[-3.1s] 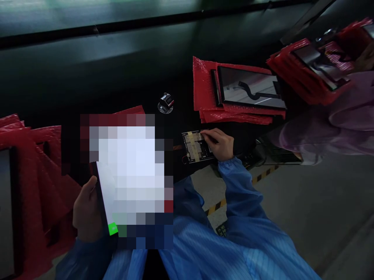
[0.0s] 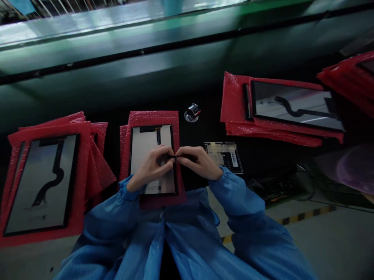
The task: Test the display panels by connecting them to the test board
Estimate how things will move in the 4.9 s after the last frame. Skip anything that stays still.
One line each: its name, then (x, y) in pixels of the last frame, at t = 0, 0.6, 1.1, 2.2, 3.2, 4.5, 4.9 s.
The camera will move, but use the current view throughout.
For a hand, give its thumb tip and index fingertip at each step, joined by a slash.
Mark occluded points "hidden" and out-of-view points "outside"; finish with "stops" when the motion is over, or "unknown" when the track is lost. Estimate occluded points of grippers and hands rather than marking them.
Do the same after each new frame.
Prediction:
display panel with black flex cable: (152, 159) (152, 159) (152, 156) (148, 154) hidden (48, 176) (48, 176)
red bubble-wrap sleeve: (153, 157) (153, 157) (155, 156) (149, 158) hidden (48, 179) (48, 179)
orange test ribbon cable: (190, 158) (184, 155) (184, 155) (184, 155) (177, 156) (171, 163) (175, 157)
left hand: (172, 159)/(173, 161) (123, 166)/(119, 157) (124, 180)/(122, 179) (119, 175)/(130, 171) unknown
right hand: (177, 158)/(176, 162) (170, 174)/(167, 164) (143, 190)/(136, 180) (147, 195)/(138, 191) (181, 155)/(179, 149) (170, 160)/(174, 160) (176, 156)/(176, 157)

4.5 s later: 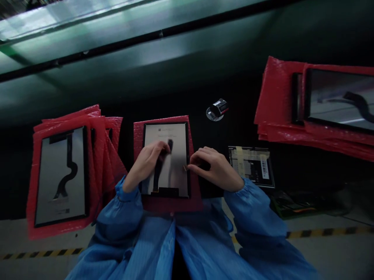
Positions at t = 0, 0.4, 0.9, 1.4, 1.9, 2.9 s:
left hand: (164, 142)/(169, 149) (169, 161)/(188, 160) (176, 163)/(182, 175) (185, 166)/(186, 167) (187, 166)/(185, 174) (188, 167)/(187, 175)
right hand: (187, 165)/(192, 165) (196, 162)/(195, 163) (198, 162)/(191, 173) (193, 169)/(191, 181) (192, 170)/(193, 183) (190, 171)/(193, 183)

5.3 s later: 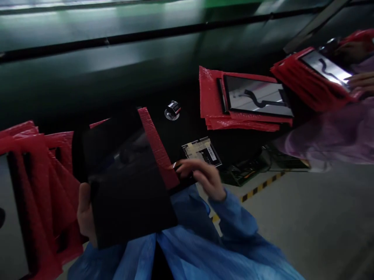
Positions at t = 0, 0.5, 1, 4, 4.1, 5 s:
display panel with black flex cable: hidden (128, 180) hidden (159, 192) (156, 195) (161, 199)
clear protective film: hidden hidden hidden (124, 186) (116, 188) (121, 163)
right hand: (196, 173)/(179, 161) (203, 143)/(198, 142) (193, 157)/(188, 137) (153, 160)/(148, 129) (155, 174)/(152, 123) (168, 126)/(151, 119)

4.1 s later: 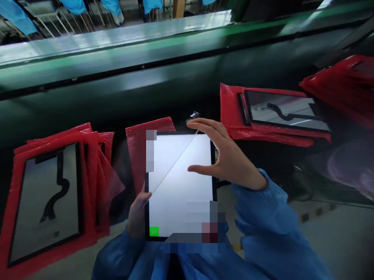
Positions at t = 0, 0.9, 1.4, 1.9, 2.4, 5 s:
display panel with black flex cable: (181, 187) (183, 194) (182, 192) (181, 193) (174, 187) (149, 156)
clear protective film: (153, 171) (154, 156) (150, 158) (149, 158) (144, 189) hidden
right hand: (183, 165)/(184, 125) (196, 128)/(180, 124) (188, 128)/(176, 127) (188, 128)/(177, 128) (209, 109)/(194, 134) (175, 147)/(171, 148)

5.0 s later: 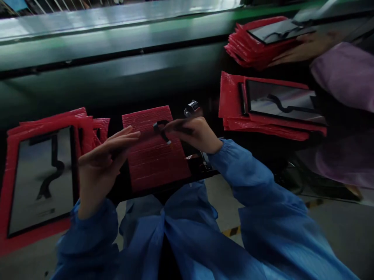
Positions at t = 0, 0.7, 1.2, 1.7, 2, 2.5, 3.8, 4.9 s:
display panel with black flex cable: (143, 140) (158, 147) (157, 146) (156, 145) (158, 144) (156, 144) (157, 141) (157, 145)
red bubble-wrap sleeve: (155, 152) (155, 152) (155, 152) (156, 144) stops
orange test ribbon cable: (192, 156) (192, 156) (192, 156) (192, 156) (192, 156) (192, 156) (180, 141) (172, 144)
left hand: (130, 150)/(129, 139) (155, 151)/(160, 137) (170, 175)/(179, 175) (171, 177)/(182, 172) (171, 176)/(182, 171) (169, 168)/(180, 162) (172, 142)/(172, 145) (140, 148)/(140, 146)
right hand: (170, 132)/(165, 134) (176, 126)/(175, 112) (162, 111)/(161, 112) (163, 106)/(160, 108) (171, 104)/(165, 104) (173, 125)/(175, 125) (174, 139)/(175, 144) (195, 111)/(182, 107)

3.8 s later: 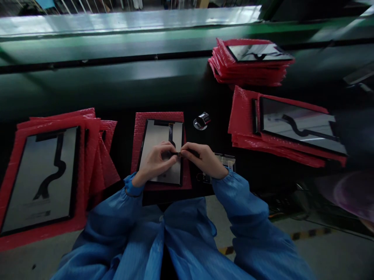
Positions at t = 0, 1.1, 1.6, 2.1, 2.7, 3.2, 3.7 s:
display panel with black flex cable: (162, 152) (161, 155) (48, 175) (48, 171) (47, 166) (51, 153) (40, 166)
red bubble-wrap sleeve: (161, 151) (161, 154) (47, 179) (46, 174) (45, 168) (49, 155) (39, 168)
orange test ribbon cable: (186, 155) (176, 155) stops
stack of panels in red sleeves: (60, 173) (60, 173) (60, 173) (68, 168) (68, 159) (72, 153) (68, 164)
left hand: (178, 155)/(177, 158) (144, 156)/(144, 154) (4, 196)/(15, 192) unknown
right hand: (180, 152)/(180, 157) (205, 126)/(192, 121) (130, 149)/(116, 149) (104, 172)/(113, 176) (104, 169)/(110, 174) (103, 166)/(106, 170) (81, 199)/(89, 201)

